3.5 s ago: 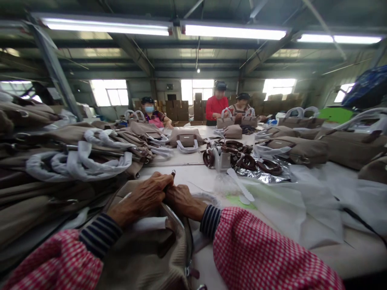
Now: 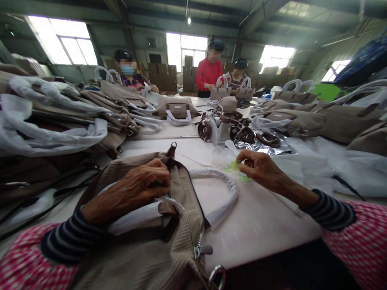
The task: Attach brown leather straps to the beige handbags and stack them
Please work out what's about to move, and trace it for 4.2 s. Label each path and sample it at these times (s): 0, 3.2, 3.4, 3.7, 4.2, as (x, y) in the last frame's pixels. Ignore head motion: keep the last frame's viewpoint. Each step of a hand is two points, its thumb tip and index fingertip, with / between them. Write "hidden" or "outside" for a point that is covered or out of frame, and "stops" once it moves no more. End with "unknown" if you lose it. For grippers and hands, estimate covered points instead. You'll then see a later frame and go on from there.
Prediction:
beige corduroy handbag: (148, 234) (158, 238) (158, 237) (160, 244) (163, 238)
right hand: (240, 166)/(239, 167) (184, 190)/(173, 194) (182, 198)/(173, 194) (183, 205)/(176, 198) (185, 199)/(181, 196)

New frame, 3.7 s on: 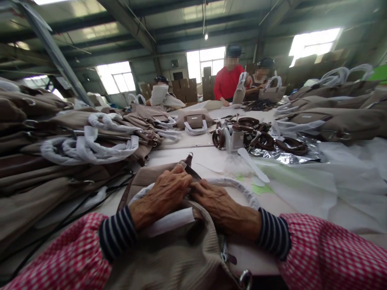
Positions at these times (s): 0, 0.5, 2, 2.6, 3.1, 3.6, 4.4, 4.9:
beige corduroy handbag: (172, 240) (175, 235) (175, 224) (171, 219) (171, 217) (172, 244) (170, 242) (172, 239)
left hand: (187, 185)/(185, 191) (185, 193)/(189, 195) (185, 191)/(181, 198) (183, 190)/(181, 197) (184, 190)/(181, 197) (184, 192)/(181, 197) (185, 190)/(181, 194) (187, 186)/(185, 190)
right hand: (193, 208)/(187, 202) (195, 204)/(192, 201) (229, 169)/(233, 173) (212, 175)/(217, 183) (227, 160)/(232, 168) (224, 196)/(226, 199) (196, 175)/(199, 184) (201, 184)/(200, 186)

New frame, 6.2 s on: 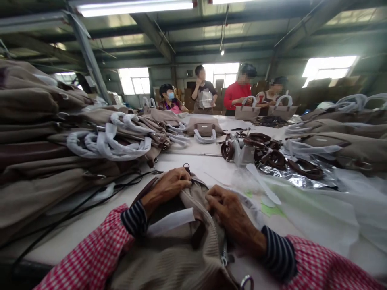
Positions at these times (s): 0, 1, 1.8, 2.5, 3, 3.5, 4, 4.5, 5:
beige corduroy handbag: (175, 238) (173, 246) (176, 230) (173, 211) (180, 221) (178, 227) (175, 229) (175, 219) (172, 229)
right hand: (207, 197)/(207, 205) (202, 203)/(207, 209) (193, 191)/(188, 193) (191, 192)/(189, 191) (197, 195)/(200, 185) (204, 189)/(201, 183) (210, 168)/(209, 167) (223, 161)/(224, 157) (230, 143)/(229, 142)

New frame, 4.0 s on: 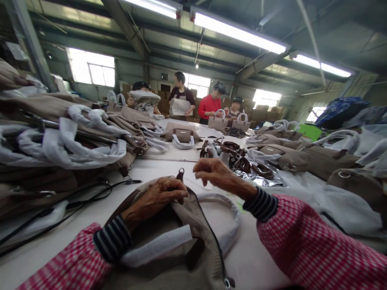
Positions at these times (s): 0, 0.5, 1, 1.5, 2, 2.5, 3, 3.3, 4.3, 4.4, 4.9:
beige corduroy handbag: (163, 246) (162, 234) (159, 247) (159, 260) (158, 262) (163, 262) stops
coiled brown leather strap: (204, 152) (204, 154) (207, 150) (214, 209) (218, 210) (222, 209) (220, 211) (220, 212) stops
left hand: (189, 193)/(187, 201) (187, 192)/(184, 200) (187, 192)/(184, 200) (186, 191)/(184, 198) (186, 190)/(182, 198) (184, 194)/(181, 199) (183, 194)/(180, 198) (184, 194)/(181, 198) (183, 190)/(180, 195) stops
right hand: (197, 174)/(195, 174) (203, 167)/(203, 164) (212, 150)/(211, 149) (222, 229)/(220, 233) (198, 184)/(200, 184) (197, 178)/(193, 173) (194, 180)/(188, 172) (194, 182)/(187, 175) (195, 180)/(189, 168) stops

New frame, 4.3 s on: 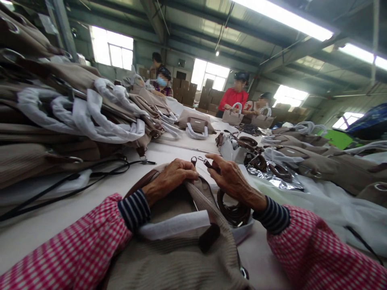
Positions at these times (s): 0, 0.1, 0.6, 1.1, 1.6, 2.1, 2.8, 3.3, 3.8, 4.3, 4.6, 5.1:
beige corduroy handbag: (175, 238) (174, 238) (176, 239) (176, 238) (177, 237) (177, 234) (180, 224) (180, 226) (179, 237) stops
left hand: (200, 177)/(196, 182) (199, 177)/(195, 182) (198, 177)/(195, 182) (198, 177)/(195, 183) (198, 175)/(194, 182) (202, 175)/(196, 181) (203, 172)/(201, 178) (203, 174)/(202, 181) (203, 174)/(202, 179) (198, 171)/(201, 170) (197, 170)/(199, 169) (197, 171)/(197, 170)
right hand: (210, 169)/(205, 157) (211, 168)/(206, 156) (212, 168)/(206, 158) (210, 168)/(206, 159) (208, 168)/(204, 157) (207, 167)/(203, 158) (204, 168)/(202, 168) (205, 170)/(203, 170) (204, 171)/(200, 176) (207, 166)/(207, 166) (205, 171)/(207, 177) (203, 172)/(204, 177)

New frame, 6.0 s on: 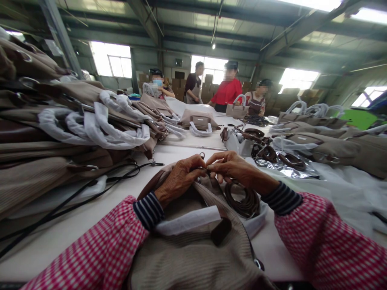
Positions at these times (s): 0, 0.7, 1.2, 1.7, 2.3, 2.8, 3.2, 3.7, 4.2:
beige corduroy handbag: (192, 235) (192, 220) (191, 223) (191, 226) (193, 223) (191, 228) (192, 227) (190, 220) (194, 225)
coiled brown leather strap: (242, 198) (243, 197) (243, 196) (243, 200) (240, 190) (243, 191) (246, 191) (245, 191) (239, 197)
left hand: (206, 171)/(207, 173) (205, 172)/(207, 172) (206, 167)/(204, 165) (200, 162)/(194, 148) (205, 165)/(200, 162) (201, 167)/(199, 162) (206, 171)/(205, 170) (205, 168)/(203, 171) (208, 168)/(206, 173)
right hand: (207, 168)/(207, 169) (209, 171)/(209, 171) (210, 155)/(213, 158) (199, 181)/(198, 185) (193, 182)/(198, 187) (201, 180)/(202, 182) (205, 175)/(205, 176) (202, 178)/(202, 179) (209, 165)/(208, 168)

